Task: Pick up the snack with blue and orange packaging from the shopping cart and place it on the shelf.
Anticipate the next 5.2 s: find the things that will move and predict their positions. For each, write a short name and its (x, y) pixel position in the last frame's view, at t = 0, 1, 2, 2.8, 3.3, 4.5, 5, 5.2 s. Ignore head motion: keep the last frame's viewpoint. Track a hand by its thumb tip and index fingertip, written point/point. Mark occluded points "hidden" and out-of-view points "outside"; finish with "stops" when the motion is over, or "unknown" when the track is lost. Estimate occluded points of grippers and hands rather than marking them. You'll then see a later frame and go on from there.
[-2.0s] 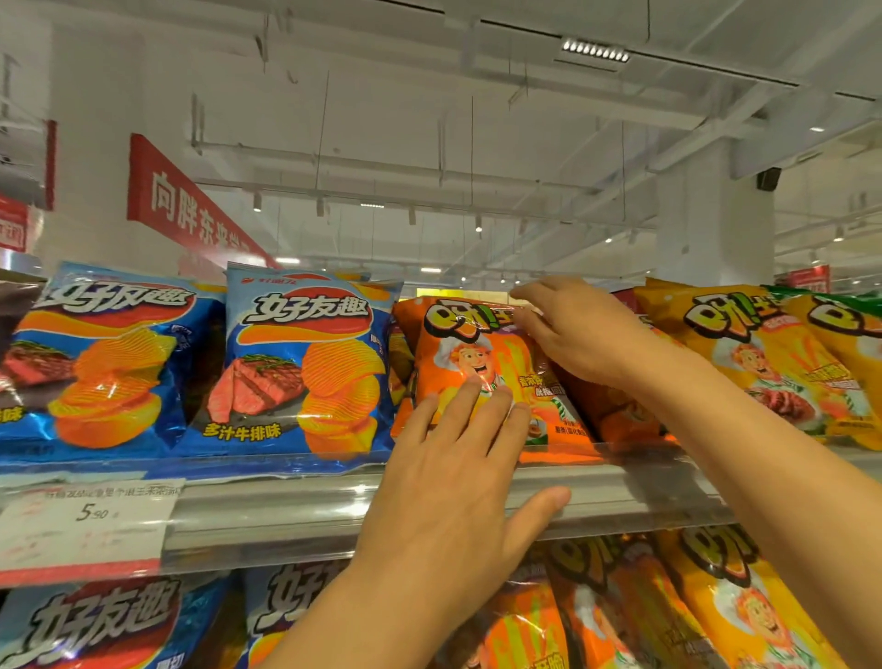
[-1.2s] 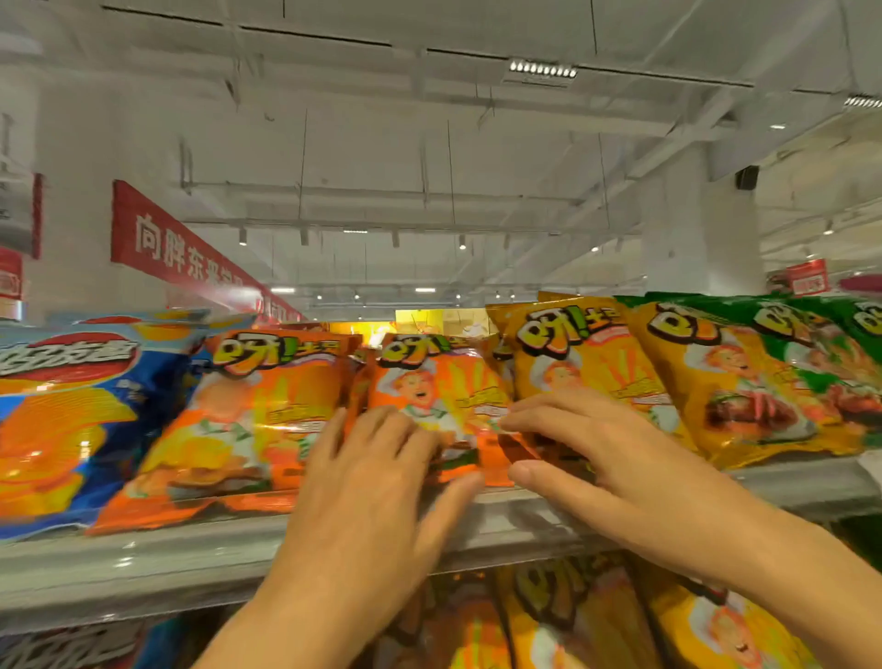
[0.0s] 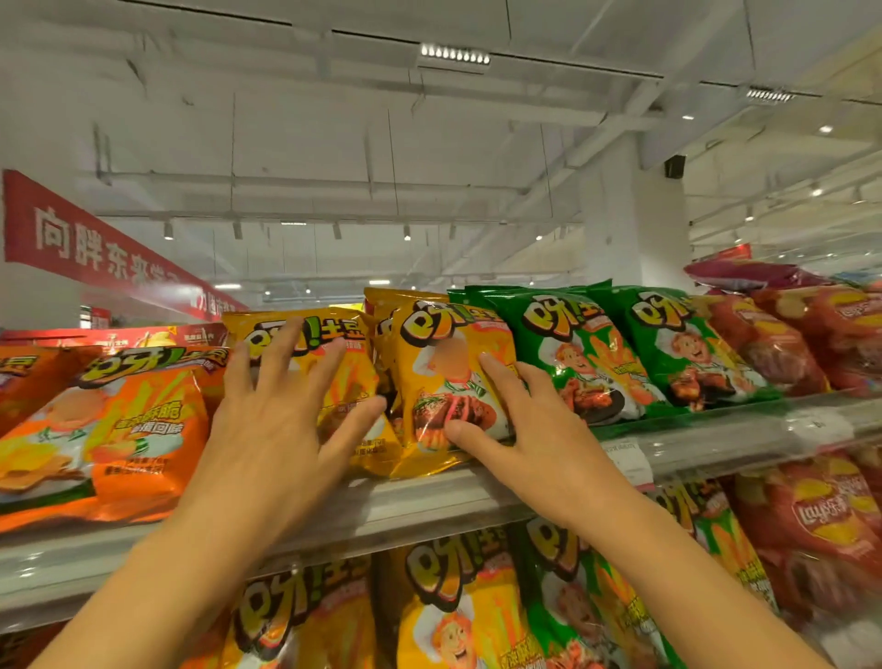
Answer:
left hand: (379, 391)/(343, 337) (507, 477)/(473, 402) outside outside outside outside outside outside
right hand: (449, 425)/(480, 348) (555, 411)/(553, 365) outside/(587, 624) outside outside outside outside outside

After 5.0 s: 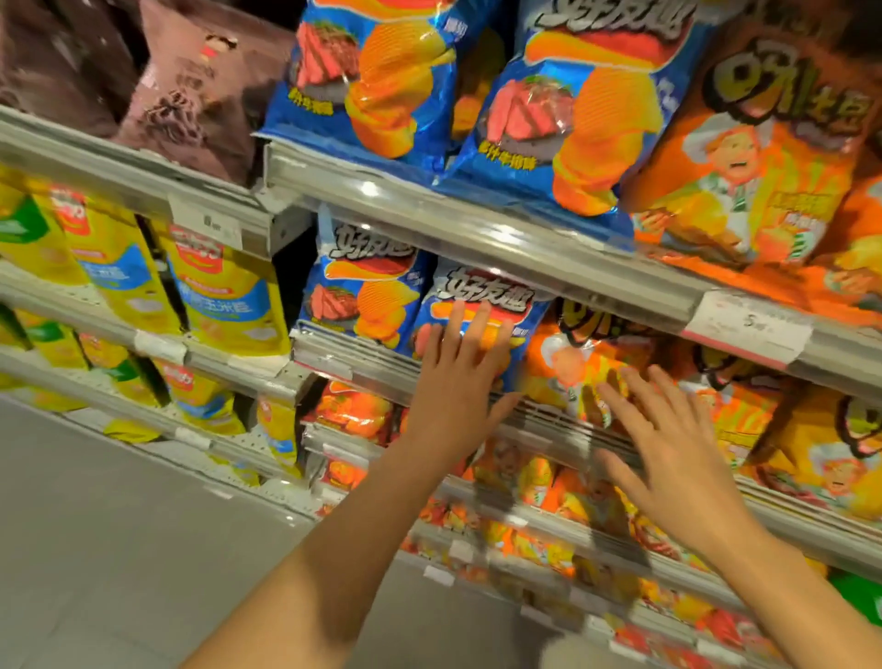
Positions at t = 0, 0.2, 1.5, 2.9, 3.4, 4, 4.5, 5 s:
left hand: (512, 395)/(503, 331) (521, 391)/(503, 319) outside/(880, 503) outside outside outside/(808, 622) outside/(801, 605) outside/(800, 608)
right hand: (598, 450)/(600, 392) (599, 477)/(604, 410) outside outside outside outside (861, 607)/outside (866, 637)/outside

